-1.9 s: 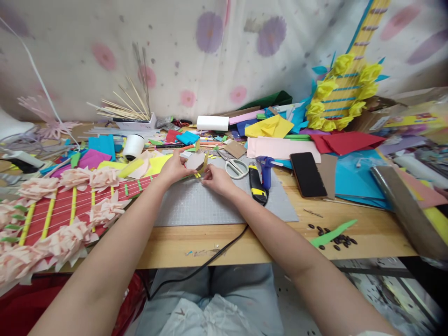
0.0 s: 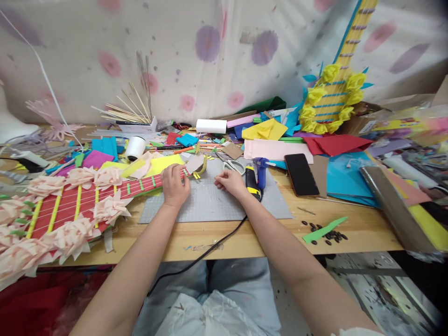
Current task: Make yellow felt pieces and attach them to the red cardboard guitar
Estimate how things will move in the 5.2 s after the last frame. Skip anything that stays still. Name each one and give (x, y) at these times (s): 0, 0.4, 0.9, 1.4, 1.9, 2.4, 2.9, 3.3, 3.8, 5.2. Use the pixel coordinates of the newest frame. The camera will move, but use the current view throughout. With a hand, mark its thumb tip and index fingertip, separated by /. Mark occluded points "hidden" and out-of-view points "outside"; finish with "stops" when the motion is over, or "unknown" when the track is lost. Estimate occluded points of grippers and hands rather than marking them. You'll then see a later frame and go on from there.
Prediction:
left hand: (185, 176)/(185, 168) (184, 175)/(184, 167) (184, 171)/(184, 170) (186, 171)/(183, 167) (203, 170)/(193, 149) (205, 166)/(200, 155) stops
right hand: (216, 177)/(217, 180) (219, 165)/(222, 177) (213, 157)/(211, 157) (221, 169)/(220, 171) (214, 171)/(213, 174) (211, 170)/(210, 173) stops

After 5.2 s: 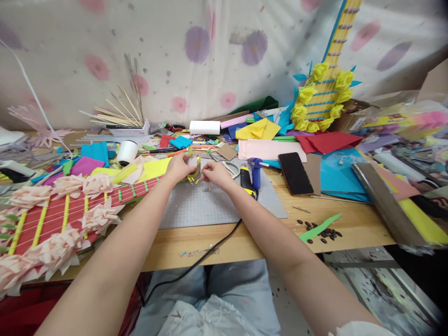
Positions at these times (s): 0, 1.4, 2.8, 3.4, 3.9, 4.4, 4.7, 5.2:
left hand: (198, 168)/(192, 159) (196, 168)/(190, 159) (193, 168)/(187, 159) (193, 171)/(187, 158) (193, 171)/(190, 157) (189, 169)/(183, 152) (194, 169)/(186, 153) (198, 163)/(192, 155)

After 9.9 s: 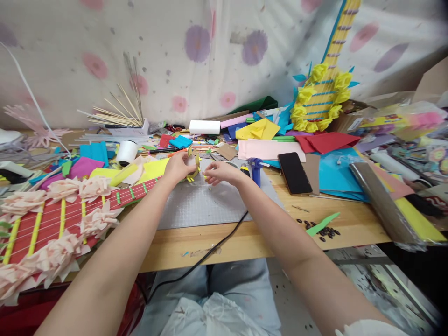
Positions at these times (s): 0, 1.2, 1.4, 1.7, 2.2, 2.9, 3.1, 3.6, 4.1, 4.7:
right hand: (201, 174)/(205, 174) (203, 167)/(204, 171) (206, 170)/(207, 174) (201, 168)/(201, 171) (203, 166)/(202, 169) (205, 164)/(202, 167) (204, 164)/(202, 167) (213, 169)/(211, 175) (215, 172)/(214, 178) (211, 164)/(209, 164)

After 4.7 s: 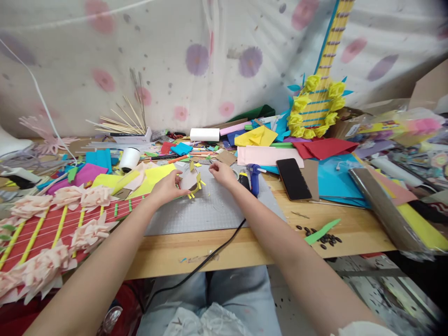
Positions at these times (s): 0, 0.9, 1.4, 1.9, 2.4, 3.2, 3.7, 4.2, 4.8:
red cardboard guitar with pink flowers: (73, 222) (71, 220) (74, 176) (131, 148) (136, 144) (138, 145) (140, 132) (148, 130) (154, 153)
left hand: (191, 193)/(182, 174) (182, 196)/(177, 189) (179, 193)/(179, 184) (167, 192)/(177, 193) (161, 189)/(178, 176) (158, 172)/(158, 173) (160, 166)/(161, 164) (159, 164)/(160, 162) (160, 175)/(157, 170)
right hand: (211, 170)/(209, 170) (210, 170)/(205, 169) (213, 176)/(212, 174) (204, 180)/(207, 182) (201, 176)/(204, 176) (182, 178)/(181, 177) (179, 176)/(175, 174) (181, 173)/(179, 173) (195, 185)/(197, 185)

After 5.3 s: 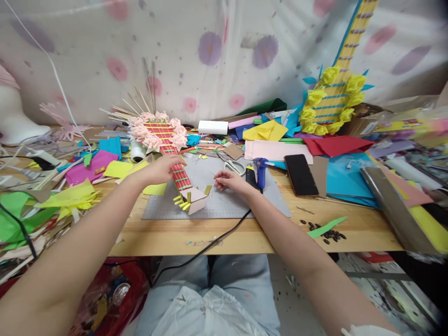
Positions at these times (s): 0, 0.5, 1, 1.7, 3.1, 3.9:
red cardboard guitar with pink flowers: (165, 141) (163, 136) (146, 123) (148, 127) stops
left hand: (176, 175)/(186, 167) (183, 175)/(187, 177) (173, 157)/(180, 156) (169, 169)/(184, 158) (192, 172)/(196, 174) (190, 173)/(195, 176)
right hand: (215, 180)/(215, 179) (217, 180)/(217, 178) (216, 177)/(217, 178) (208, 171)/(209, 172) (202, 172)/(202, 172) (199, 174)/(199, 175)

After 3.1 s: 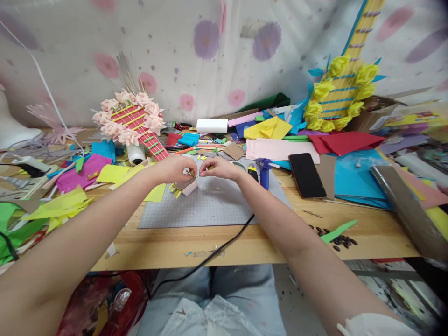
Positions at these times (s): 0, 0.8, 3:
red cardboard guitar with pink flowers: (141, 129) (139, 129) (130, 64)
left hand: (190, 176)/(195, 177) (188, 177)/(194, 180) (165, 139)/(149, 125)
right hand: (201, 176)/(201, 175) (198, 178)/(198, 179) (208, 181)/(208, 182)

